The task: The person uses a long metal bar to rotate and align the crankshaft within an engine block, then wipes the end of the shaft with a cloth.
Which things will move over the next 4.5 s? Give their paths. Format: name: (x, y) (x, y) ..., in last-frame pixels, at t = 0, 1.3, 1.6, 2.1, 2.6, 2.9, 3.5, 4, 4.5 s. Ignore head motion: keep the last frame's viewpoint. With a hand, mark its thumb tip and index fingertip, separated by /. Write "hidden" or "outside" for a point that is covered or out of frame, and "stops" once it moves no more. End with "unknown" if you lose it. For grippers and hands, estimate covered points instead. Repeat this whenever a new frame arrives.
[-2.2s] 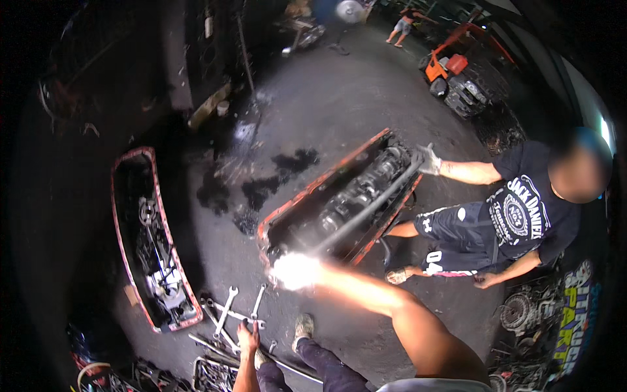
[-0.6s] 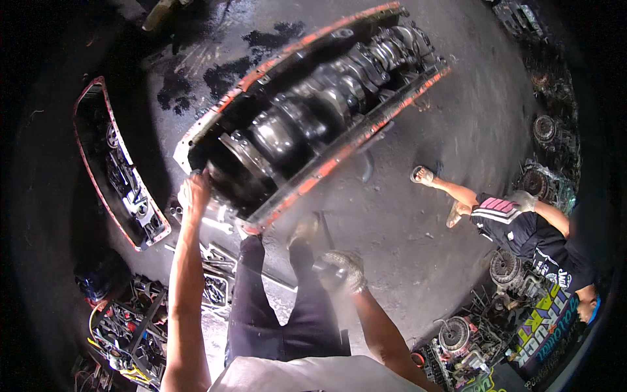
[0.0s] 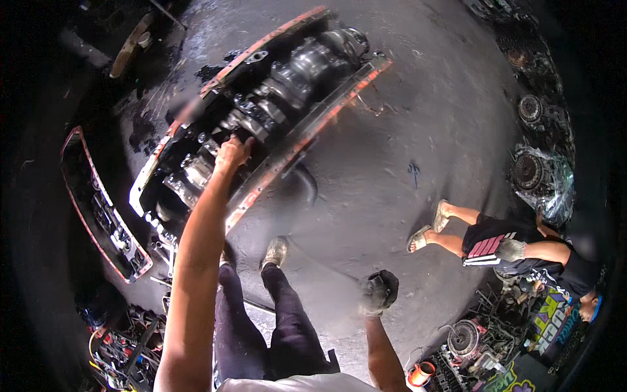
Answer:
long metal pipe: (331, 269) (338, 265) (334, 268) (334, 266) (335, 267) (335, 266) (322, 265) (316, 267) (316, 266)
steel crankshaft: (258, 113) (255, 121) (255, 121) (255, 121) (255, 121) (255, 121) (248, 123) (244, 128) (250, 120)
left hand: (253, 139)/(235, 139) (277, 157)/(254, 144) (276, 158)/(258, 146) (277, 157)/(258, 148) (278, 159)/(258, 149) (281, 158)/(259, 149) (289, 147)/(269, 128) (260, 147)/(240, 142) (226, 216)/(213, 211)
right hand: (373, 282)/(376, 275) (395, 273)/(397, 272) (392, 274)/(390, 282) (393, 270)/(391, 277) (390, 270)/(394, 267) (388, 270)/(393, 267) (378, 264)/(387, 259) (371, 269)/(375, 261) (359, 272)/(364, 262)

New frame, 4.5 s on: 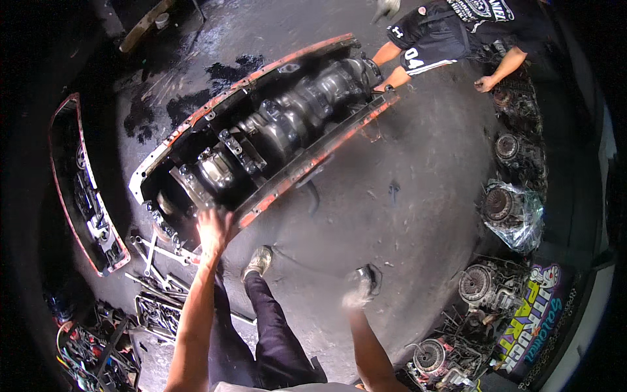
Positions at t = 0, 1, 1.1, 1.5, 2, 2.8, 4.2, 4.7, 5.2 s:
long metal pipe: (321, 271) (339, 272) (334, 252) (283, 202) (249, 211) (253, 211) (249, 228) (241, 235) (241, 241)
steel crankshaft: (274, 127) (273, 136) (266, 141) (263, 141) (254, 148) (268, 144) (265, 149) stops
left hand: (234, 216)/(219, 209) (238, 217)/(224, 215) (239, 217)/(225, 212) (224, 221)/(208, 206) (180, 238)/(167, 236) (167, 201)/(158, 214) (239, 219)/(220, 212) (236, 228)/(231, 228) (245, 222)/(240, 216)
right hand: (362, 277)/(365, 269) (347, 260)/(347, 256) (338, 243)/(336, 240) (271, 197)/(281, 187) (243, 210)/(254, 200) (227, 228)/(258, 197) (237, 252)/(255, 212) (230, 263)/(251, 226) (218, 251)/(251, 234)

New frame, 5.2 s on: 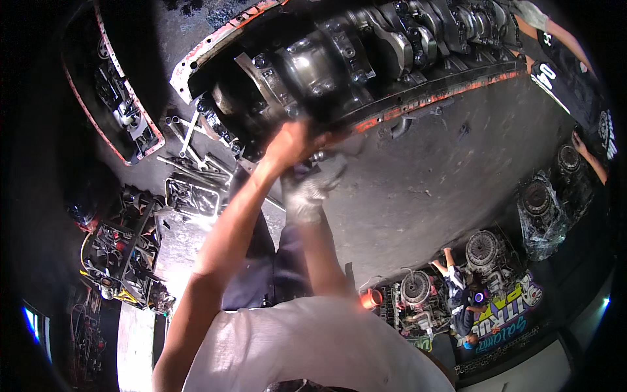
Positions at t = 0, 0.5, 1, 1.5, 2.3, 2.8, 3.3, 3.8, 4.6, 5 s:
long metal pipe: (317, 157) (311, 159) (317, 157) (324, 147) (337, 129) (328, 140) (230, 85) (217, 88) (216, 90) (211, 93)
steel crankshaft: (367, 47) (367, 47) (367, 47) (367, 47) (367, 47) (367, 47) (364, 41) (355, 51) (344, 56) (328, 62)
left hand: (329, 137)/(321, 124) (327, 141)/(328, 135) (321, 131)/(310, 127) (325, 132)/(314, 128) (323, 124)/(313, 123) (247, 160)/(258, 155) (210, 167)/(210, 155) (236, 189)/(239, 186) (241, 179)/(241, 177) (217, 141)/(210, 135)
right hand: (286, 162)/(332, 152) (281, 179)/(290, 158) (306, 156)/(326, 143) (270, 192)/(267, 186) (329, 151)/(335, 138) (302, 149)/(320, 123) (222, 93)/(243, 82) (220, 96)/(215, 82) (206, 97)/(219, 79) (203, 100)/(212, 82)

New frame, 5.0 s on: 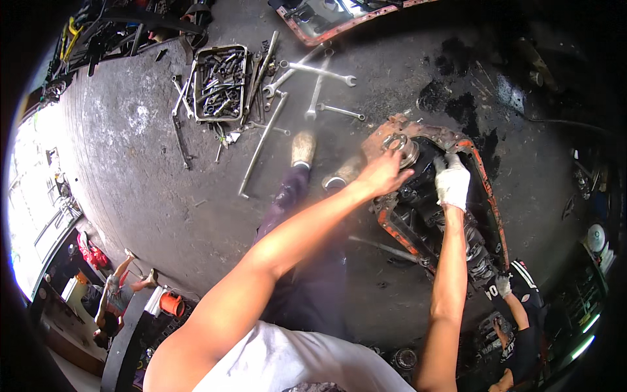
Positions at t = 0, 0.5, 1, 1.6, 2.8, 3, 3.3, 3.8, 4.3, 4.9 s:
long metal pipe: (443, 160) (450, 163) (446, 170) (442, 166) (440, 162) (439, 160) (440, 167) (444, 160) (441, 155) (449, 179)
steel crankshaft: (436, 208) (439, 216) (442, 217) (442, 217) (454, 221) (456, 222) (454, 225) (458, 226) (456, 223) (458, 230)
left hand: (411, 173)/(401, 153) (436, 161)/(447, 148) (432, 154)/(439, 151) (422, 156)/(435, 148) (424, 156)/(434, 149) (425, 157)/(437, 150) (425, 163)/(436, 151) (423, 163)/(436, 149) (418, 157)/(432, 143) (423, 158)/(429, 149)
right hand: (441, 157)/(447, 158) (439, 167)/(445, 158) (439, 170)/(446, 167) (442, 164)/(445, 162) (439, 158)/(443, 162) (435, 160)/(440, 161) (435, 169)/(442, 165) (435, 163)/(439, 159) (439, 164)/(439, 160) (447, 185)/(452, 176)

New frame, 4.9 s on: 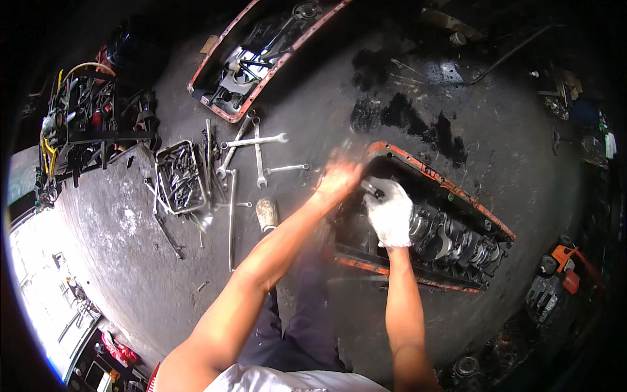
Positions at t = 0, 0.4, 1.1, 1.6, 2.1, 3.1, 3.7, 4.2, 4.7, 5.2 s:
long metal pipe: (373, 189) (364, 231) (348, 221) (343, 223) (347, 225) (345, 225) (348, 225) (344, 221) stops
left hand: (353, 180)/(355, 169) (359, 178)/(359, 171) (361, 177)/(355, 176) (357, 189)/(342, 172) (298, 213)/(288, 210) (272, 218)/(265, 217) (295, 221)/(289, 216) (336, 220)/(345, 212) (332, 221)/(347, 213) (331, 225)/(349, 215)
right hand: (374, 196)/(375, 185) (362, 234)/(371, 226) (340, 226)/(344, 223) (327, 224)/(338, 218) (336, 220)/(351, 213) (338, 225)/(347, 222) (338, 224)/(349, 226) (344, 226)/(352, 221) (341, 230)/(346, 222) (338, 225)/(349, 215)

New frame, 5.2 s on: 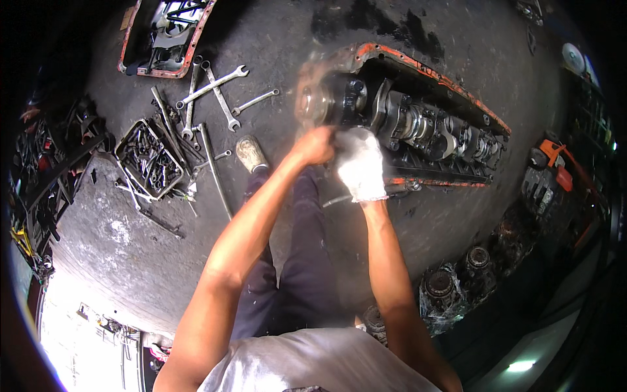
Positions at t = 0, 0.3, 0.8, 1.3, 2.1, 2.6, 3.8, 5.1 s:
long metal pipe: (345, 142) (345, 143) (341, 141) (341, 140) (354, 157) (342, 144) stops
right hand: (340, 146)/(349, 132) (341, 153)/(344, 137) (343, 147)/(348, 136) (348, 154)/(348, 140) (356, 160)/(365, 155) (346, 147)/(344, 138) (349, 152)/(358, 134) (350, 154)/(351, 147)

